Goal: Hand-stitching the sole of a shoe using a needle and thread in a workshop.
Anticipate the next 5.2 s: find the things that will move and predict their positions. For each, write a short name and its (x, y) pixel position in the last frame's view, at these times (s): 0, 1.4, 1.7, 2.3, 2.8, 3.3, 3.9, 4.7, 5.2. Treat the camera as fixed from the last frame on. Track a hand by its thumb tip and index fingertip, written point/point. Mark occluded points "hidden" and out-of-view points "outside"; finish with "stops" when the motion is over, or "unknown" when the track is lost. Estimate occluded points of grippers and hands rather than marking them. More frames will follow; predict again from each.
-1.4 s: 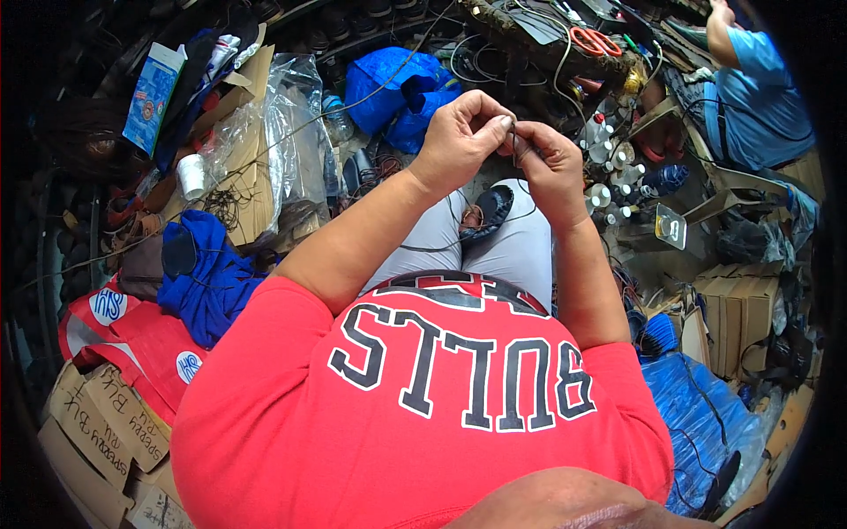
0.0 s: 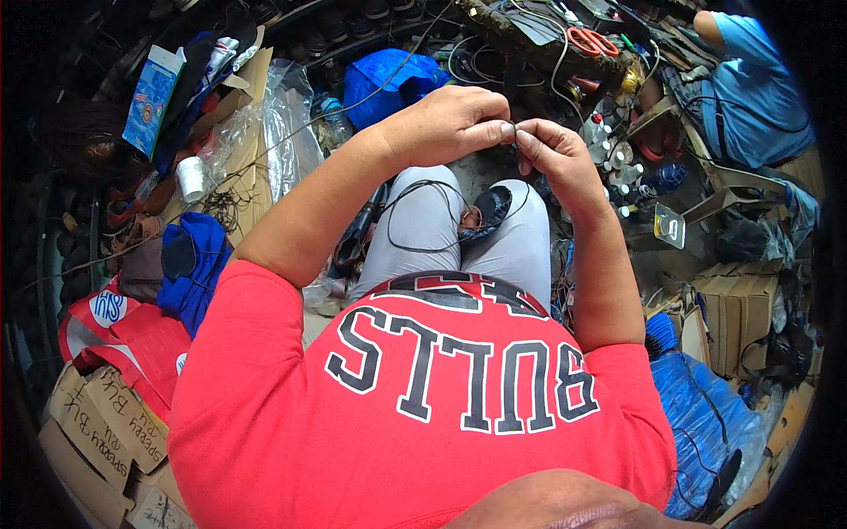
black stitching thread with needle: (515, 134) (501, 128) (534, 142) (513, 110) (510, 114) (512, 120) (511, 132) stops
left hand: (505, 131)/(499, 122) (497, 132)/(497, 145) (510, 160)/(504, 170) (502, 112)/(504, 106) (503, 115)/(504, 108) (507, 120)/(505, 120) (502, 128)/(501, 125) (500, 124)/(503, 111) (504, 135)/(505, 130)
right hand: (519, 137)/(505, 136) (507, 140)/(509, 138) (532, 113)/(536, 114) (517, 122)/(520, 118) (515, 126)/(515, 123) (510, 132)/(501, 134) (525, 138)/(512, 133) (521, 138)/(518, 136) (534, 134)/(521, 129)

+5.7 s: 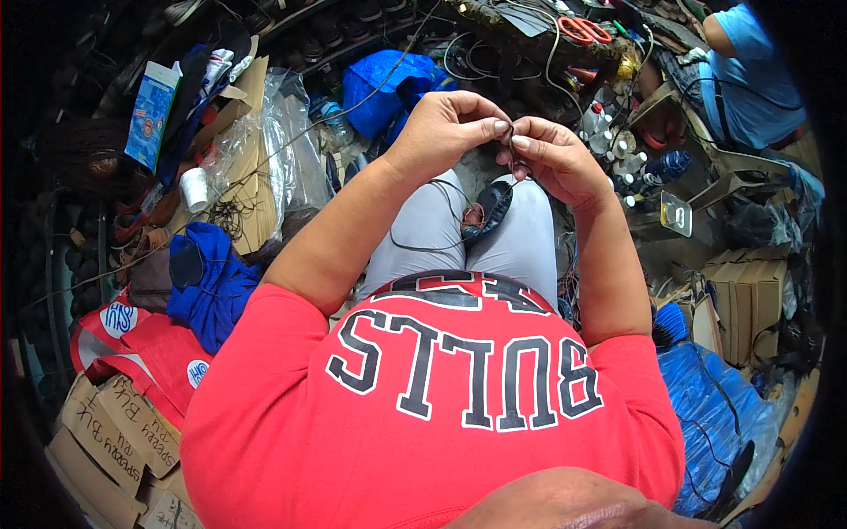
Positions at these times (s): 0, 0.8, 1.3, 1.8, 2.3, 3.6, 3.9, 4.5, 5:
black stitching thread with needle: (511, 134) (508, 129) (514, 131) (512, 123) (520, 115) (511, 126) (505, 120) (501, 114) (495, 109)
left hand: (504, 126)/(507, 124) (505, 130)/(503, 129) (506, 126)/(507, 123) (505, 119)/(502, 119) (492, 90)/(503, 81) (502, 128)/(503, 134) (496, 122)/(500, 133) (493, 116)/(493, 127) (492, 108)/(495, 119)
right hand: (521, 140)/(504, 136) (509, 144)/(497, 142) (516, 149)/(504, 137) (511, 134)/(509, 127) (519, 124)/(507, 117) (523, 124)/(525, 118) (517, 133)/(522, 128) (504, 125)/(505, 128) (503, 116)/(499, 113)

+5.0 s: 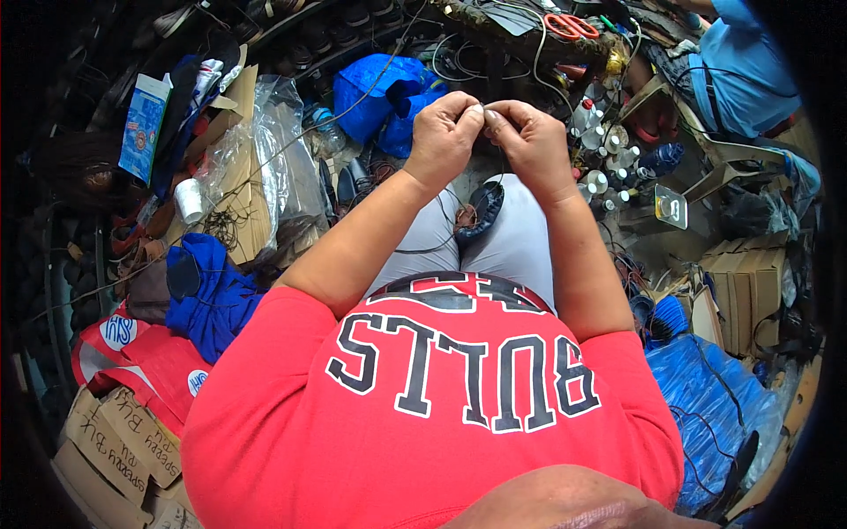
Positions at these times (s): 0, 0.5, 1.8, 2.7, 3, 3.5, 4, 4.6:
black stitching thread with needle: (483, 108) (484, 103) (488, 104) (483, 79) (491, 98) (479, 116) (489, 120) (498, 126)
left hand: (480, 107)/(484, 118) (479, 105)/(481, 114) (479, 104)/(481, 98) (454, 103)/(456, 90) (474, 92)/(481, 86) (476, 112)/(477, 110) (479, 117)/(475, 113) (483, 121)/(483, 121)
right hand: (491, 115)/(487, 112) (490, 110)/(490, 111) (489, 119)/(489, 116) (529, 85)/(508, 86) (506, 110)/(485, 114) (511, 125)/(503, 131) (510, 123)/(508, 118) (489, 137)/(483, 144)

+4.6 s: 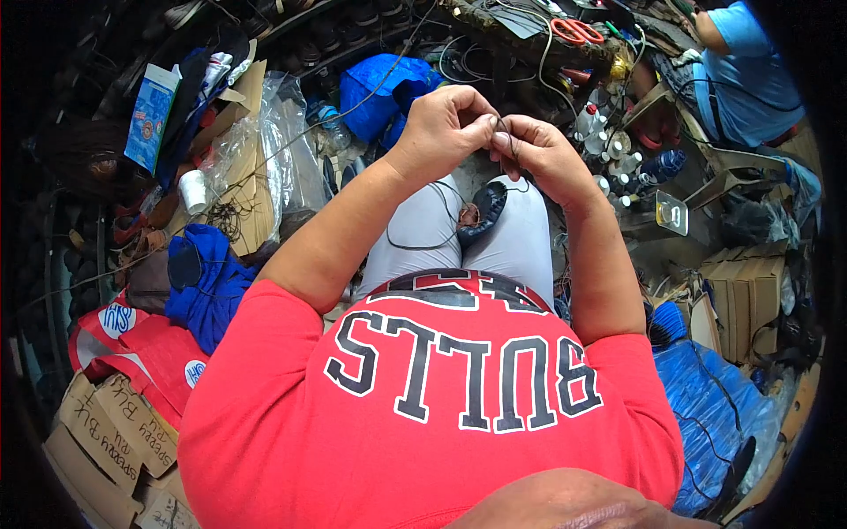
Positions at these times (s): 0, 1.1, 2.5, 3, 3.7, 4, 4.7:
left hand: (490, 122)/(490, 122) (503, 119)/(509, 115) (500, 113)/(496, 113) (496, 109)/(499, 114) (485, 102)/(487, 104) (497, 119)/(485, 121) (493, 112)/(494, 121)
right hand: (495, 137)/(489, 144) (515, 134)/(495, 134) (525, 126)/(526, 118) (506, 124)/(510, 105) (505, 127)/(500, 125) (502, 129)/(496, 126) (502, 122)/(507, 125)

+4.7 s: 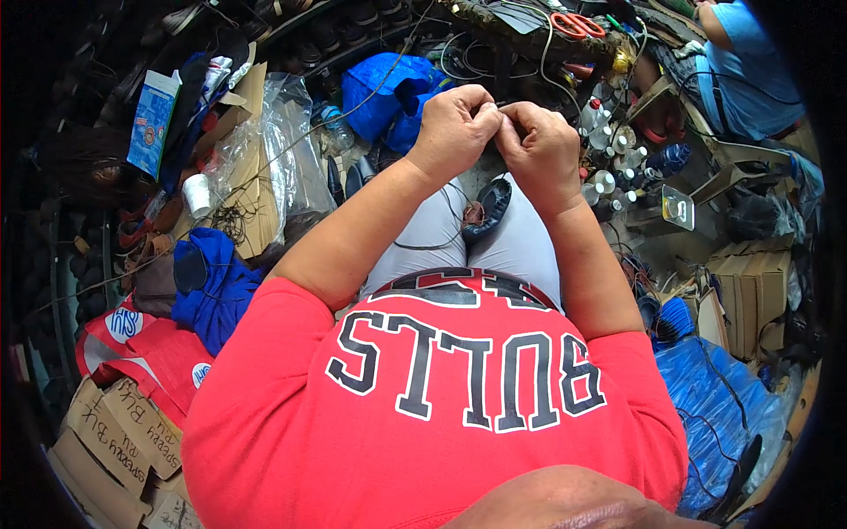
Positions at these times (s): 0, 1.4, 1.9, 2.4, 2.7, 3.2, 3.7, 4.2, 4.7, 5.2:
black stitching thread with needle: (499, 110) (488, 99) (480, 95) (514, 77) (511, 93) (511, 100) (493, 106) (497, 108) (489, 115) (493, 98)
left hand: (493, 109)/(494, 118) (481, 102)/(483, 109) (481, 104)/(481, 115) (457, 71)/(466, 51) (502, 99)/(508, 79) (502, 101)/(504, 92) (489, 90)/(492, 94) (483, 102)/(501, 90) (484, 104)/(492, 104) (441, 75)/(476, 84)
right hand: (502, 119)/(507, 122) (496, 110)/(501, 110) (488, 101)/(492, 105) (524, 81)/(511, 82) (515, 101)/(501, 102) (504, 116)/(494, 119) (503, 116)/(490, 116) (505, 119)/(495, 119) (504, 127)/(497, 123) (507, 113)/(501, 112)

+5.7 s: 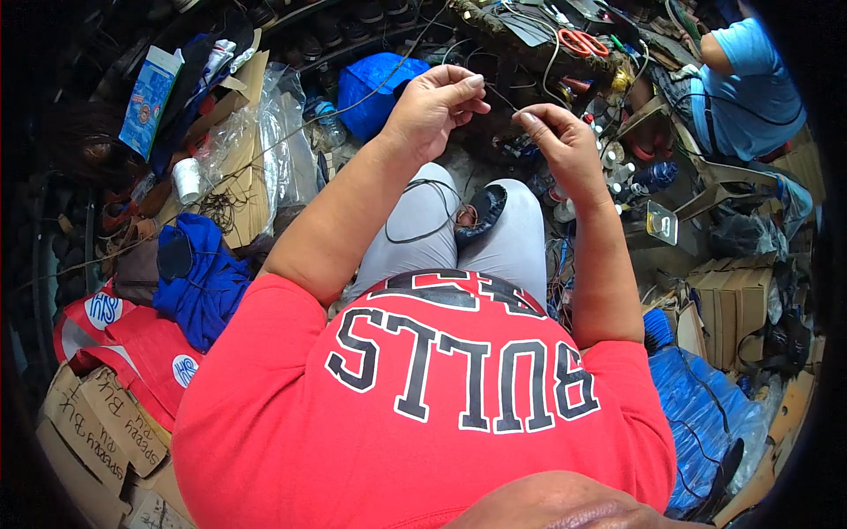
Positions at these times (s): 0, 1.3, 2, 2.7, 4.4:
black stitching thread with needle: (503, 99) (521, 93) (514, 86) (510, 85) (549, 115)
left hand: (480, 83)/(481, 83) (500, 45)/(493, 44) (494, 48)/(494, 54) (495, 53)/(496, 58) (531, 138)/(522, 161)
right hand: (520, 123)/(517, 120) (553, 81)/(538, 97) (522, 91)/(527, 85) (514, 98)/(520, 89) (571, 76)/(567, 78)

